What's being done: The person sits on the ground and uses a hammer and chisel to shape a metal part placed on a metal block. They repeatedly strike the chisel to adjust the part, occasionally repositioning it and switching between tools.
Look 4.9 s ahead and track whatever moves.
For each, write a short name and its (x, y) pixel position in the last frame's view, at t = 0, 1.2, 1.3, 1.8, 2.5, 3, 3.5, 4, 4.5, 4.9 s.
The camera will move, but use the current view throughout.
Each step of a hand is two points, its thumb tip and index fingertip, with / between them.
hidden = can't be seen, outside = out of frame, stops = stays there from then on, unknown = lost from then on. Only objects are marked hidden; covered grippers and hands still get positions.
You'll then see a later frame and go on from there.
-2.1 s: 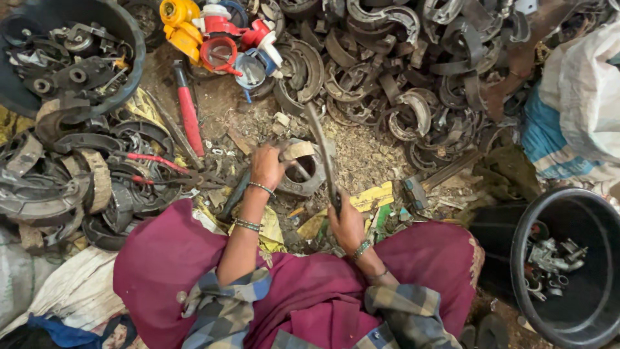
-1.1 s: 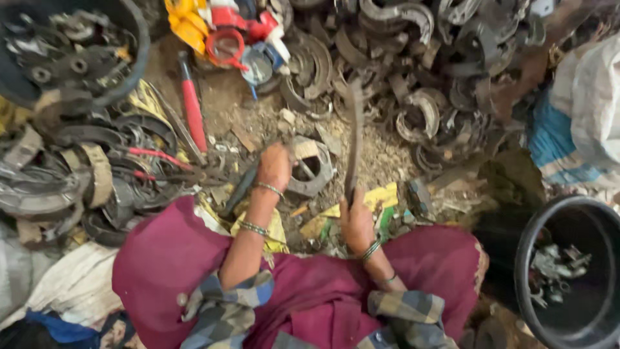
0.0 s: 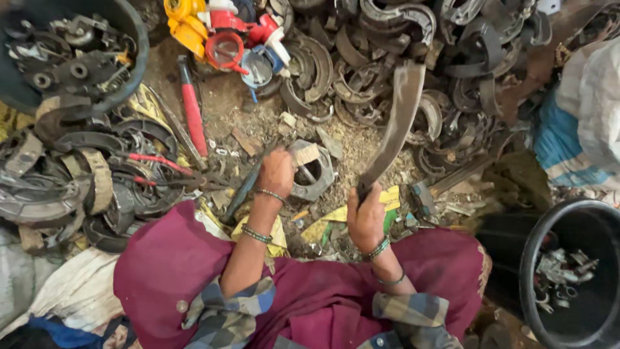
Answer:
curved machete with dark handle: (390, 145) (368, 185) stops
brake shoe with tan lining: (305, 154) (295, 133) (268, 113) (117, 171) stops
dark curved brake shoe: hidden hidden hidden hidden hidden (445, 163) (432, 152) (430, 148) (366, 170) (355, 173)
left hand: (286, 162)/(285, 161) (298, 161)/(286, 151) (273, 144)/(262, 135) (173, 134)/(157, 128) (218, 154)/(202, 142) (278, 143)/(262, 126) (288, 138)/(276, 125) (310, 147)/(303, 138) (364, 197)/(353, 180) (353, 199)/(344, 185)
right hand: (349, 193)/(359, 185) (353, 201)/(361, 199) (353, 200)/(361, 198) (347, 201)/(357, 198) (369, 201)/(376, 195) (470, 148)/(485, 142) (426, 166)/(439, 161) (430, 157)/(430, 156) (376, 178)/(366, 172) (361, 181)/(358, 172)

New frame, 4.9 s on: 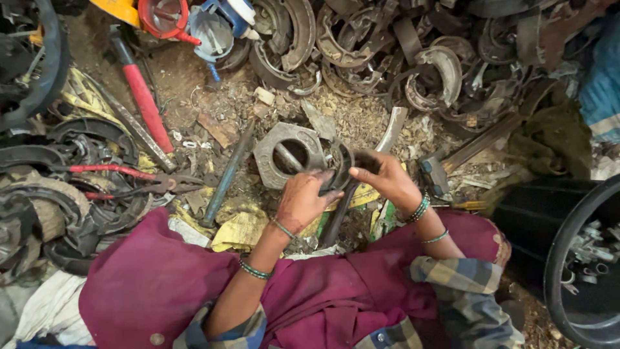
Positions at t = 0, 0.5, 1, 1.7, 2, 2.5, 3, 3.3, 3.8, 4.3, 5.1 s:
dark curved brake shoe: (342, 167) (307, 162) (303, 160) (303, 162) (305, 163) hidden hidden hidden hidden hidden hidden
left hand: (342, 195)/(332, 176) (316, 184)/(301, 179) (313, 186)/(298, 178) (320, 186)/(294, 173) (299, 154)/(280, 172) (250, 144)/(236, 136) (241, 137)/(225, 135) (234, 141)/(218, 139) (236, 142)/(218, 140) (236, 123)/(220, 122) (264, 140)/(247, 124)
right hand: (351, 172)/(349, 159) (354, 166)/(354, 148) (344, 162)/(325, 129) (332, 163)/(319, 131) (343, 161)/(329, 130) (340, 195)/(340, 168) outside outside (588, 249)/(598, 235) (437, 155)/(451, 136) (433, 136)/(443, 119)

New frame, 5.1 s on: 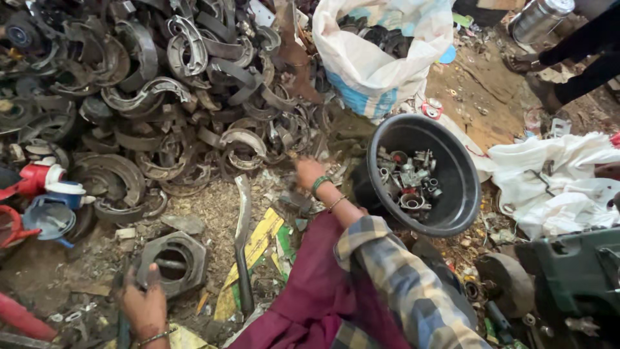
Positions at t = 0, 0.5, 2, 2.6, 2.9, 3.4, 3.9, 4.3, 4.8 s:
wooden-handled sledge hammer: (298, 194) (309, 174) (174, 243) (134, 283) (165, 275) (146, 278) (150, 277) (181, 274) (167, 293)
left hand: (156, 268)/(137, 266) (160, 260)/(140, 258) (207, 260)/(182, 252) (201, 263)/(202, 262) (203, 266)/(204, 267) (203, 264)/(206, 265) (200, 268)/(203, 268) stops
right hand: (295, 179)/(293, 164) (301, 176)/(298, 168) (249, 213)/(251, 192) (216, 246)/(220, 243) (216, 252)/(228, 245) (224, 249)/(226, 231) (235, 248)/(237, 227) (232, 254)/(238, 244) (215, 268)/(227, 253)

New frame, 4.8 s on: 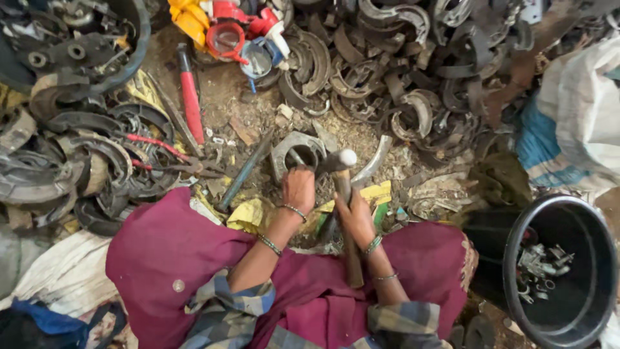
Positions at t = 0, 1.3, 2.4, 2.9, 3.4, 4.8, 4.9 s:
wooden-handled sledge hammer: (343, 186) (366, 193) (397, 191) (367, 194) (354, 200) (364, 207) (378, 206)
left hand: (308, 179)/(309, 179) (312, 184)/(311, 186) (311, 181)/(314, 180) (312, 181)/(313, 181) (312, 174)/(314, 173) (312, 177)/(318, 170) (317, 180)/(318, 170)
right hand: (340, 192)/(351, 189) (359, 201)/(365, 202) (387, 204)/(388, 196) (364, 209)/(369, 202) (348, 204)/(353, 202) (362, 211)/(360, 214) (376, 208)/(370, 211)

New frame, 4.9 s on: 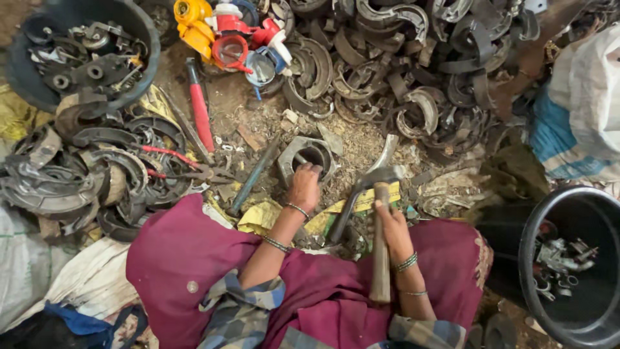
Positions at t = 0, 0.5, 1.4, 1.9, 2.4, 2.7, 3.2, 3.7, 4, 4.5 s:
wooden-handled sledge hammer: (382, 202) (399, 210) (407, 191) (353, 182) (362, 183) (394, 173) (358, 192) (354, 188) (419, 190) (383, 184)
dark curved brake shoe: (319, 160) (328, 178) (318, 163) (317, 161) stops
left hand: (319, 179)/(320, 168) (333, 158)/(325, 160) (316, 181)/(316, 182) (315, 180)/(316, 183) (315, 185)/(316, 186) (315, 180)/(317, 182) (314, 181)/(314, 180) (318, 184)/(316, 183) (323, 185)/(319, 181) (316, 181)/(315, 180)
right hand: (379, 203)/(374, 207) (401, 201)/(398, 206) (395, 205)/(398, 196) (345, 194)/(358, 177) (354, 195)/(364, 188) (378, 197)/(391, 180) (351, 207)/(365, 189) (347, 203)/(360, 185) (394, 209)/(412, 187) (373, 207)/(382, 191)

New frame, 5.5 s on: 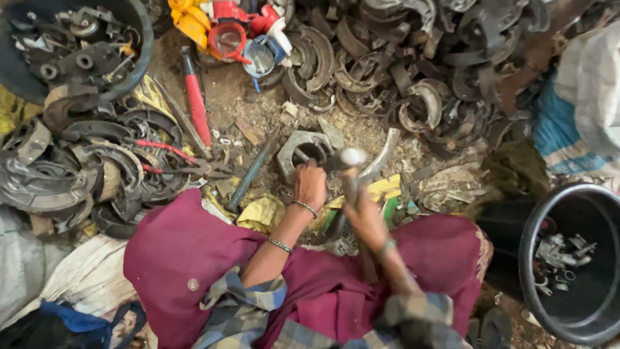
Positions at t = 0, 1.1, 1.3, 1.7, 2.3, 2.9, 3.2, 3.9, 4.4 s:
wooden-handled sledge hammer: (352, 186) (411, 182) (355, 187) (435, 196) (441, 201) (452, 201) (372, 192) (379, 167) (404, 188)
dark curved brake shoe: (318, 157) (318, 156) (319, 156) (321, 157) (320, 159) (321, 157) (323, 164) (316, 148) (340, 168)
left hand: (320, 176)/(319, 175) (319, 173)/(319, 174) (317, 173)/(319, 173) (320, 175)/(321, 175) (322, 178)/(322, 176) (324, 178)/(321, 177) (321, 175)/(321, 175) (316, 172)/(316, 171) (356, 190)/(352, 162)
right hand: (352, 196)/(366, 178) (386, 200)/(405, 181) (351, 198)/(369, 180) (397, 207)/(421, 189) (397, 207)/(407, 198) (399, 206)/(417, 193) (362, 196)/(377, 181) (370, 183)/(378, 177) (407, 181)/(402, 183)

